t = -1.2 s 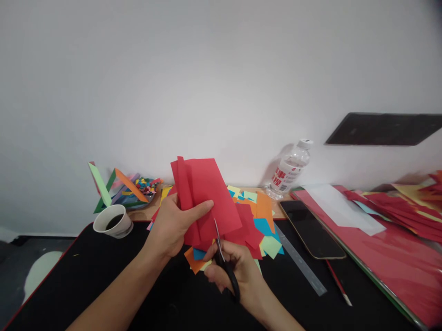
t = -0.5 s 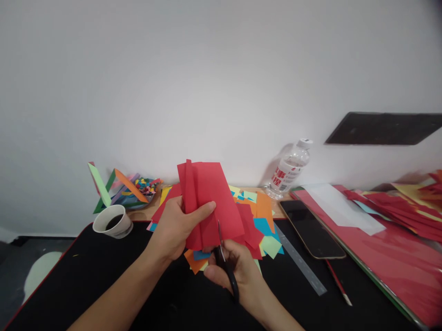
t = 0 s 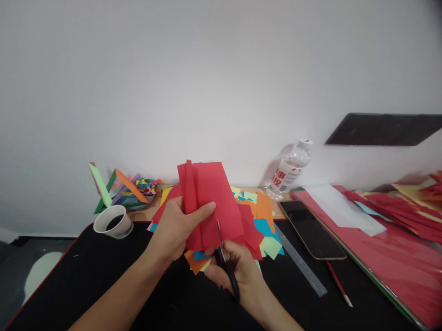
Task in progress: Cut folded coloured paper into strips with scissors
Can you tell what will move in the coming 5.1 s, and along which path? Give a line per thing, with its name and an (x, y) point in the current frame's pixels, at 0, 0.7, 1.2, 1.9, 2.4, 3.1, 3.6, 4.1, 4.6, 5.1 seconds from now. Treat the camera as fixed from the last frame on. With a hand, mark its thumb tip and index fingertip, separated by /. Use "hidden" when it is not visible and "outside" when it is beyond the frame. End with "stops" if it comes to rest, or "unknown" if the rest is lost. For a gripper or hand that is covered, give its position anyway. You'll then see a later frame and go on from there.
black-handled scissors: (222, 255) (222, 253) (224, 256) (225, 254) (226, 254) (231, 254) (223, 255) (235, 251) (223, 251) (225, 251)
folded red paper sheet: (209, 204) (210, 203) (212, 206) (214, 206) (213, 206) (199, 199) (209, 205) (204, 202) (207, 203) (211, 204)
left hand: (219, 203)/(213, 200) (219, 201)/(213, 201) (220, 203)/(216, 205) (221, 205)/(216, 206) (222, 205)/(216, 207) (209, 194)/(202, 195) (216, 196)/(209, 202) (210, 195)/(205, 196) (213, 193)/(207, 198) (214, 196)/(208, 200)
right hand: (199, 281)/(209, 261) (197, 274)/(210, 263) (199, 277)/(215, 270) (201, 272)/(216, 274) (200, 269)/(215, 275) (213, 282)/(213, 240) (206, 289)/(212, 258) (213, 273)/(216, 256) (212, 281)/(206, 249) (213, 286)/(211, 266)

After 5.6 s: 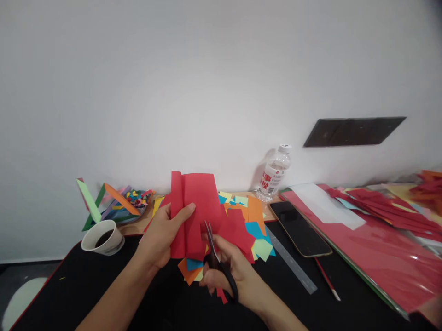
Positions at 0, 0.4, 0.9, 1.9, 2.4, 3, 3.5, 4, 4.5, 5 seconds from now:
black-handled scissors: (215, 258) (211, 259) (221, 259) (220, 258) (218, 259) (205, 273) (202, 273) stops
folded red paper sheet: (195, 212) (194, 213) (208, 219) (206, 218) (205, 220) (194, 235) (193, 238) (191, 239) (188, 241) (186, 244)
left hand: (198, 204)/(194, 209) (199, 205)/(196, 208) (213, 214)/(208, 218) (211, 215)/(207, 215) (211, 219)/(206, 219) (188, 228)/(184, 218) (192, 231)/(189, 220) (190, 230)/(185, 222) (187, 232)/(181, 225) (186, 233)/(179, 225)
right hand: (200, 286)/(196, 243) (200, 295)/(198, 240) (209, 282)/(205, 263) (205, 282)/(204, 262) (200, 279)/(206, 269) (189, 290)/(195, 284) (186, 293)/(193, 285) (187, 291)/(191, 286) (184, 296)/(189, 290) (185, 296)/(187, 291)

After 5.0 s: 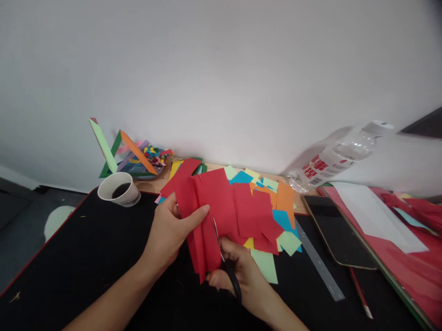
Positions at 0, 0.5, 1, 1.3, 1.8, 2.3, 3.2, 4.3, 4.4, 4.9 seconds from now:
folded red paper sheet: (208, 219) (208, 219) (207, 219) (209, 224) (212, 224) (212, 224) (216, 227) stops
left hand: (210, 207)/(200, 195) (210, 208)/(200, 195) (209, 206)/(200, 196) (211, 207)/(204, 204) (216, 211)/(204, 221) (216, 211)/(205, 221) (221, 216)/(214, 226) (221, 216)/(210, 228) stops
right hand: (208, 281)/(205, 269) (208, 282)/(203, 270) (202, 288)/(201, 268) (207, 283)/(205, 265) (208, 290)/(208, 261) (209, 290)/(208, 263) (208, 289)/(205, 247) (207, 284)/(206, 258) (208, 283)/(206, 258) (205, 285)/(204, 251)

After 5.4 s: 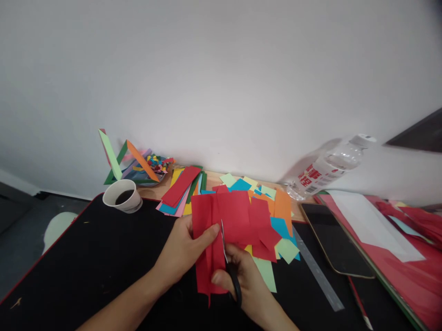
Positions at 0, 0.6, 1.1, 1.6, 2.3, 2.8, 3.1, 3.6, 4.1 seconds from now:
black-handled scissors: (227, 260) (227, 260) (227, 259) (227, 259) (273, 227) (264, 230) (271, 230) stops
folded red paper sheet: (217, 234) (217, 236) (216, 236) (216, 238) (207, 236) (207, 236) (203, 233) (202, 231) (205, 235)
red paper strip: hidden hidden hidden hidden (231, 232) (237, 238) (242, 237) (242, 232) (241, 232)
left hand: (222, 224)/(213, 234) (222, 224)/(216, 233) (223, 224)/(218, 231) (223, 224)/(217, 233) (219, 219)/(215, 221) (217, 217)/(213, 224) (213, 212)/(211, 221) (212, 208)/(213, 216) (216, 212)/(217, 215)
right hand: (209, 288)/(208, 268) (214, 285)/(205, 267) (213, 286)/(209, 268) (215, 282)/(209, 269) (253, 227)/(256, 217) (240, 232)/(249, 221) (248, 228)/(254, 222) stops

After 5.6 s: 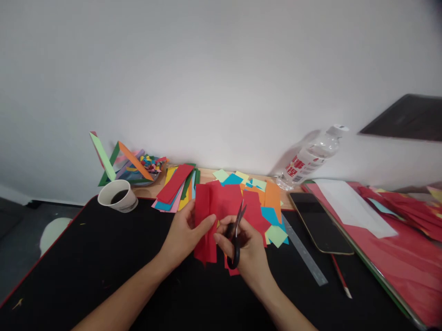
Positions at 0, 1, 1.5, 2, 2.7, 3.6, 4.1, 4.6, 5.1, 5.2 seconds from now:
black-handled scissors: (235, 234) (239, 225) (241, 223) (242, 224) (212, 253) stops
folded red paper sheet: (206, 223) (207, 233) (211, 228) (206, 206) (192, 200) stops
left hand: (217, 215)/(213, 203) (218, 223)/(219, 223) (209, 213)/(210, 193) (214, 214)/(214, 203) (199, 198)/(198, 194) stops
right hand: (211, 237)/(222, 227) (222, 230)/(225, 219) (221, 228)/(230, 220) (221, 226)/(229, 216) (196, 278)/(197, 255) (197, 273)/(198, 258) (197, 271)/(197, 259) (197, 269)/(200, 262) (196, 271)/(202, 265) (195, 271)/(203, 266)

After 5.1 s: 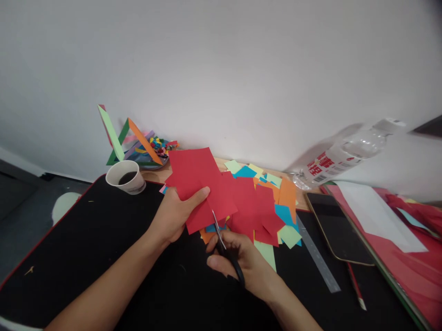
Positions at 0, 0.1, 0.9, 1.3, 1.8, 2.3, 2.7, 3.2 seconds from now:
folded red paper sheet: (202, 188) (203, 188) (205, 187) (206, 188) (206, 188) (206, 192) (207, 197) (207, 198)

